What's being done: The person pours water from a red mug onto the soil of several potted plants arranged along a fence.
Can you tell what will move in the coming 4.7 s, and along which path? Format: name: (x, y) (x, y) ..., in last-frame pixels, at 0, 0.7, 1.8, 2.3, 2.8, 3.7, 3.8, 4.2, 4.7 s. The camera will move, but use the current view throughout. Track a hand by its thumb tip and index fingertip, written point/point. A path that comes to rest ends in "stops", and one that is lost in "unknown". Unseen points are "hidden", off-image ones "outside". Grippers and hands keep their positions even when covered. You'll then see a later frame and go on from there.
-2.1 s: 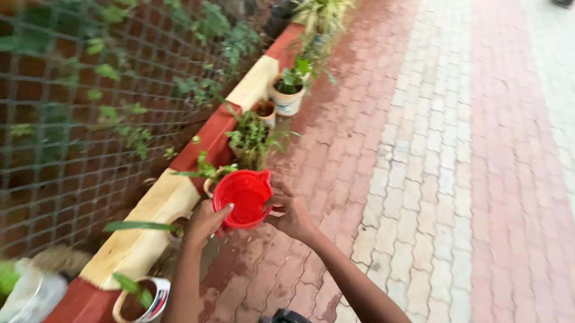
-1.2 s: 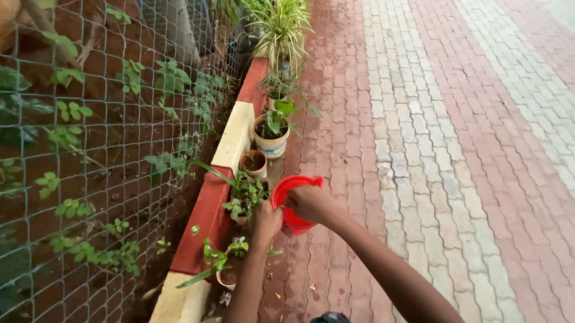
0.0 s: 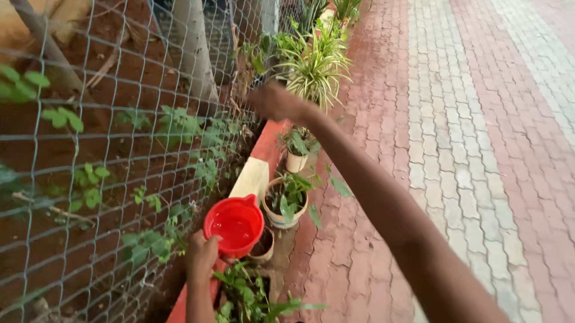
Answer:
red plastic mug: (234, 226) (260, 225) (222, 249) (258, 235) (237, 226) (271, 213) (270, 211) (250, 218) (241, 218)
left hand: (219, 233)/(218, 232) (241, 230)/(240, 224) (201, 261)/(202, 246) (242, 243)/(244, 230) (220, 236)/(220, 226) (251, 218)/(259, 206) (251, 217)/(256, 202) (234, 227)/(235, 211) (226, 225)/(227, 212)
right hand: (253, 106)/(253, 112) (255, 231)/(259, 228) (210, 247)/(212, 242) (252, 125)/(259, 143) (231, 119)/(247, 133) (264, 217)/(267, 214) (274, 192)/(271, 188) (258, 102)/(255, 102) (239, 182)/(238, 182)

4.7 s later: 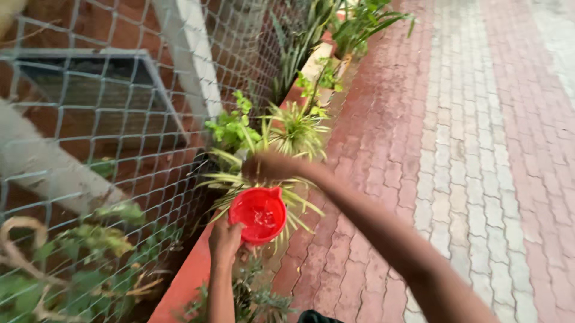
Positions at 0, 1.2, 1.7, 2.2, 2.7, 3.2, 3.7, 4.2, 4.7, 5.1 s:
red plastic mug: (258, 214) (250, 221) (275, 231) (279, 197) (280, 209) (295, 264) (266, 267) (237, 271) (258, 270) (220, 269)
left hand: (242, 221)/(244, 208) (234, 227)/(233, 213) (258, 232)/(261, 215) (266, 203)/(264, 192) (267, 214)/(269, 202) (278, 271)/(281, 250) (246, 274)/(248, 252) (219, 280)/(220, 260) (239, 275)/(245, 256) (204, 279)/(207, 259)
right hand: (258, 179)/(256, 178) (252, 174)/(245, 172) (265, 223)/(265, 224) (298, 73)/(293, 82) (281, 198)/(279, 196) (292, 267)/(297, 266) (268, 161)/(276, 180) (245, 219)/(240, 214) (243, 242)/(252, 250) (221, 183)/(242, 201)

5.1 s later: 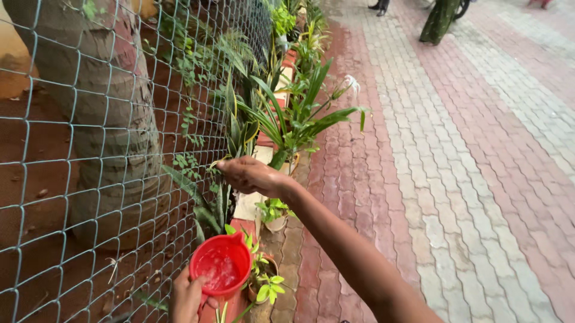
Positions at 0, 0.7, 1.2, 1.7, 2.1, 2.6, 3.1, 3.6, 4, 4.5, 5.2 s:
red plastic mug: (221, 265) (265, 258) (253, 249) (278, 224) (292, 212) (286, 205) (284, 209) (253, 223) (247, 210) (277, 201) (244, 200)
left hand: (207, 276)/(205, 257) (248, 269)/(248, 246) (241, 259)/(237, 238) (263, 228)/(265, 213) (277, 217)/(278, 200) (272, 208)/(272, 193) (269, 214)/(270, 199) (240, 230)/(238, 216) (235, 219)/(232, 206) (263, 206)/(264, 191) (232, 211)/(228, 197)
right hand: (221, 168)/(242, 184) (255, 256)/(257, 254) (242, 102)/(246, 114) (269, 230)/(274, 231) (302, 133)/(306, 142) (302, 135)/(297, 132) (281, 197)/(282, 199) (255, 114)/(256, 114) (253, 157)/(251, 157) (269, 209)/(273, 207) (251, 88)/(269, 96)

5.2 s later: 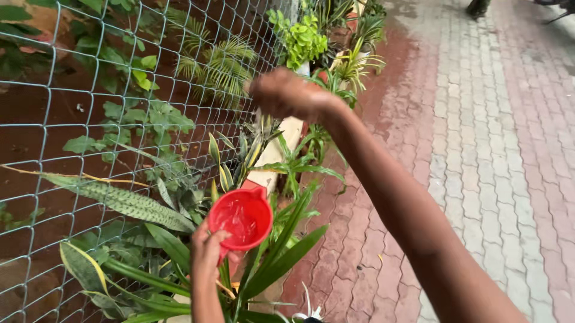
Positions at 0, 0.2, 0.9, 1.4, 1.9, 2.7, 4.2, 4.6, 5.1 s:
red plastic mug: (240, 220) (216, 222) (258, 227) (264, 200) (251, 196) (266, 169) (257, 169) (278, 167) (290, 143)
left hand: (224, 233)/(223, 213) (203, 234)/(200, 216) (243, 236)/(244, 217) (251, 208)/(250, 193) (242, 205)/(238, 191) (256, 174)/(253, 163) (247, 177)/(241, 163) (265, 171)/(261, 157) (280, 147)/(278, 138)
right hand: (253, 96)/(275, 109) (233, 111)/(247, 120) (252, 242)/(253, 240) (271, 143)/(272, 150) (255, 135)/(249, 134) (273, 80)/(279, 91) (283, 83)/(283, 89) (279, 152)/(272, 155) (305, 87)/(305, 92)

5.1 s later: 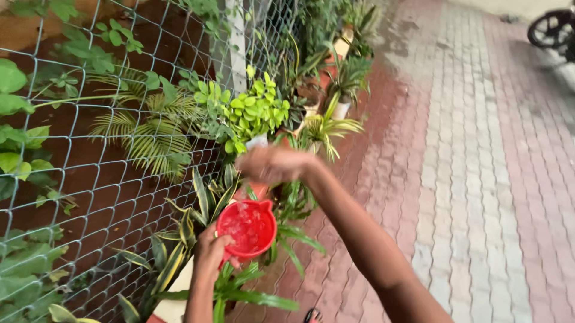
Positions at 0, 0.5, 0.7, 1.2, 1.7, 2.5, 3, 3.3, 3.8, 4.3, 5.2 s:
red plastic mug: (246, 229) (221, 224) (223, 222) (275, 206) (256, 197) (282, 184) (256, 184) (269, 178) (295, 159) (273, 162) (292, 132)
left hand: (230, 239)/(231, 220) (208, 236)/(204, 222) (212, 231)/(205, 215) (259, 212)/(259, 196) (243, 205)/(239, 189) (267, 190)/(268, 175) (243, 192)/(240, 176) (257, 183)/(256, 169) (282, 163)/(279, 150) (260, 166)/(258, 155) (282, 134)/(282, 126)
right hand: (260, 169)/(261, 175) (231, 120)/(231, 119) (236, 152)/(227, 146) (264, 216)/(262, 216) (270, 79)/(267, 87) (285, 175)/(277, 176) (300, 58)/(306, 67) (290, 124)/(280, 123) (298, 123)/(290, 125) (277, 74)/(280, 81) (286, 153)/(289, 155)

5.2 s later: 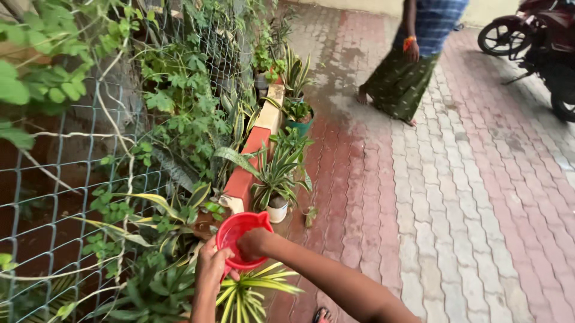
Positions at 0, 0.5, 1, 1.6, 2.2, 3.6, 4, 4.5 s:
red plastic mug: (244, 240) (252, 230) (225, 241) (280, 204) (258, 210) (254, 180) (262, 171) (272, 158)
left hand: (229, 251)/(231, 233) (239, 244)/(237, 229) (214, 257)/(207, 239) (265, 213)/(264, 194) (245, 220)/(244, 207) (246, 190)/(240, 178) (252, 182)/(242, 169) (261, 165)/(256, 154)
right hand: (245, 256)/(250, 254) (265, 131)/(272, 143) (260, 125)/(258, 126) (275, 215)/(283, 219) (292, 109)/(292, 114) (269, 88)/(276, 93) (271, 130)/(260, 129) (272, 118)/(270, 122)

